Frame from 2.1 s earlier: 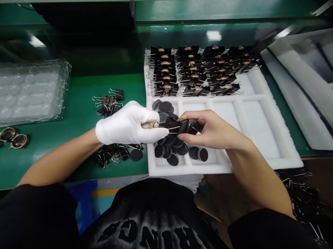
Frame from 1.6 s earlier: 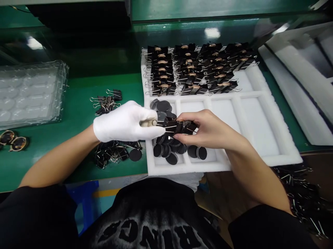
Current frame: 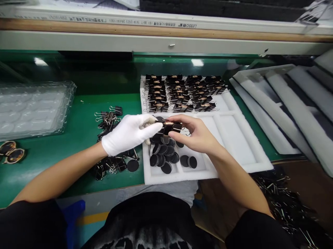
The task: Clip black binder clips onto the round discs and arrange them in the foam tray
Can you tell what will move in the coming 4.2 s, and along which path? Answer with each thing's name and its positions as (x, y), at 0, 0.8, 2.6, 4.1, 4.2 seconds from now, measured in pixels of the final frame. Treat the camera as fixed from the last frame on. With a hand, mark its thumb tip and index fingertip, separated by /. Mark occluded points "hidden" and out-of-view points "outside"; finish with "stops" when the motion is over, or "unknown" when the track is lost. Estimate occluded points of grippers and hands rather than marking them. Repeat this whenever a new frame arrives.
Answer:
gold watch case with black discs: (169, 126) (222, 92) hidden hidden hidden
black binder clip: (160, 126) (217, 94) hidden hidden hidden
black binder clip: (177, 127) (227, 92) hidden hidden hidden
black round disc: hidden hidden (168, 141) (153, 127) (147, 122)
gold watch case: hidden hidden hidden (120, 122) (140, 118)
left hand: (163, 126)/(158, 128) (154, 127)/(154, 119) (51, 150)/(43, 144) (116, 110)/(127, 111) (138, 109)/(147, 110)
right hand: (166, 135)/(164, 124) (219, 96)/(219, 92) (167, 149)/(166, 138) (162, 132)/(152, 127) (162, 131)/(147, 127)

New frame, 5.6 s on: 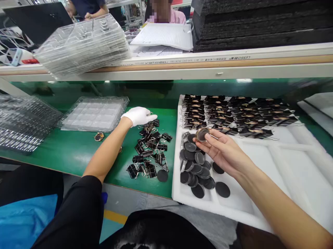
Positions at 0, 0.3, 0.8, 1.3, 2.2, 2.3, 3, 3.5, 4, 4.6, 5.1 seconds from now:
black round disc: (202, 134) (196, 143) (198, 149) (212, 133) (229, 130) (225, 130) (202, 150) (205, 148) (207, 149) (206, 152) (205, 153)
gold watch case: (203, 132) (196, 141) (197, 146) (212, 130) (226, 129) (222, 129) (199, 147) (203, 144) (207, 148) (207, 150) (205, 153)
black binder clip: hidden (177, 125) (193, 137) (195, 130) (226, 140) (221, 141) hidden hidden (218, 152) (215, 155) (219, 159)
black binder clip: hidden hidden hidden hidden hidden hidden (190, 138) (192, 140) (196, 147) (197, 150) (193, 147)
left hand: (156, 117)/(145, 121) (176, 123)/(162, 127) (193, 143)/(172, 141) (192, 137)/(172, 138) (157, 110)/(143, 120) (150, 117)/(136, 124) (194, 142)/(171, 144) (195, 147)/(172, 144) (189, 145)/(168, 141) (192, 146)/(174, 149) (198, 134)/(178, 157)
right hand: (202, 133)/(201, 132) (198, 141)/(192, 137) (199, 148)/(196, 144) (212, 132)/(209, 131) (226, 122)/(224, 129) (224, 122)/(223, 130) (197, 150)/(189, 145) (201, 148)/(193, 141) (200, 156)/(203, 156) (197, 157)/(198, 157) (225, 146)/(205, 131)

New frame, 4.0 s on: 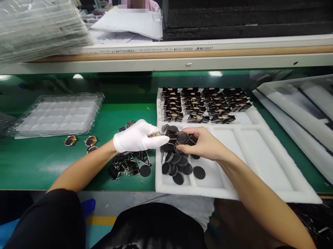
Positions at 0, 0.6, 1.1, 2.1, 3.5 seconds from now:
black round disc: (182, 140) (182, 142) (179, 144) (247, 107) (246, 108)
gold watch case: (182, 138) (182, 141) (179, 144) (247, 107) (246, 108)
black binder clip: (192, 140) (190, 144) (191, 148) (253, 109) (253, 110)
black binder clip: (172, 139) (174, 142) (168, 140) (241, 108) (240, 108)
left hand: (166, 138)/(145, 136) (169, 139)/(152, 144) (172, 126)/(156, 151) (162, 123)/(166, 139) (158, 132)/(159, 145)
right hand: (176, 147)/(179, 146) (174, 149)/(176, 149) (195, 135)/(178, 122) (251, 108)/(240, 105) (246, 111)/(238, 107)

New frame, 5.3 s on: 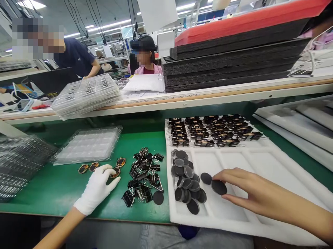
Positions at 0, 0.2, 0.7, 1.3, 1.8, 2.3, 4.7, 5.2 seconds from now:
black round disc: (219, 187) (208, 178) (182, 157) (163, 136) (162, 136) (155, 131) (160, 154) (156, 145)
gold watch case: (115, 172) (115, 173) (127, 154) (160, 134) (155, 132) (153, 131) (161, 151) (156, 142)
left hand: (117, 176)/(115, 173) (114, 176)/(111, 180) (124, 159)/(124, 161) (158, 134)/(160, 132) (152, 130)/(156, 126) (152, 131)/(154, 128) (161, 149)/(165, 152) (161, 139)/(159, 136)

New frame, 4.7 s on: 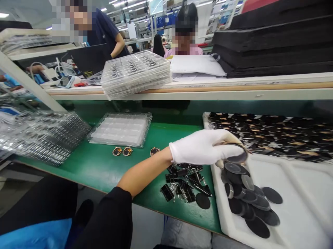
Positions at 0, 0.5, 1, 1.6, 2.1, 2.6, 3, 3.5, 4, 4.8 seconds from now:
black round disc: (237, 157) (227, 144) (240, 142) (230, 135) (233, 142) (235, 143) (245, 133) (242, 135) (243, 129) (237, 136)
gold watch case: (237, 152) (224, 139) (238, 138) (229, 136) (231, 140) (234, 140) (243, 131) (241, 133) (241, 130) (235, 135)
black binder clip: hidden hidden hidden (174, 151) (199, 129) (220, 138) (219, 133) (227, 134) (250, 119) (247, 129)
black binder clip: hidden hidden hidden hidden hidden hidden hidden hidden (202, 154) (218, 137)
left hand: (242, 151)/(240, 154) (237, 137)/(224, 132) (164, 136)/(162, 135) (172, 153)/(169, 148) (195, 121)/(188, 128) (214, 139)/(200, 138) (217, 129)/(202, 135) (224, 129)/(208, 139) (206, 157)/(197, 150) (220, 125)/(208, 139)

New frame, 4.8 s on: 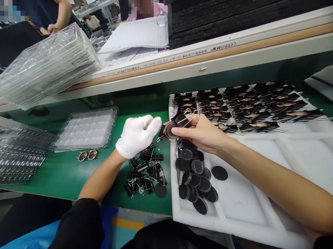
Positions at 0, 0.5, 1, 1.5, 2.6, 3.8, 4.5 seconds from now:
black round disc: (171, 130) (172, 126) (174, 124) (181, 114) (174, 124) (242, 118) (316, 117)
gold watch case: (169, 130) (169, 125) (173, 124) (180, 114) (174, 124) (242, 118) (316, 117)
black binder clip: (181, 120) (181, 117) (186, 114) (192, 107) (184, 127) (259, 116) (330, 117)
black binder clip: (161, 131) (164, 127) (165, 125) (172, 121) (165, 123) (227, 123) (300, 118)
left hand: (160, 118)/(154, 134) (168, 134)/(155, 129) (165, 131)/(154, 127) (168, 127)/(165, 133) (165, 120)/(169, 118) (173, 135)/(173, 116) (166, 128)/(167, 120)
right hand: (169, 134)/(168, 130) (170, 129)/(170, 124) (173, 123)/(172, 116) (179, 116)/(181, 111) (188, 120)/(177, 108) (239, 127)/(236, 122) (314, 120)/(304, 118)

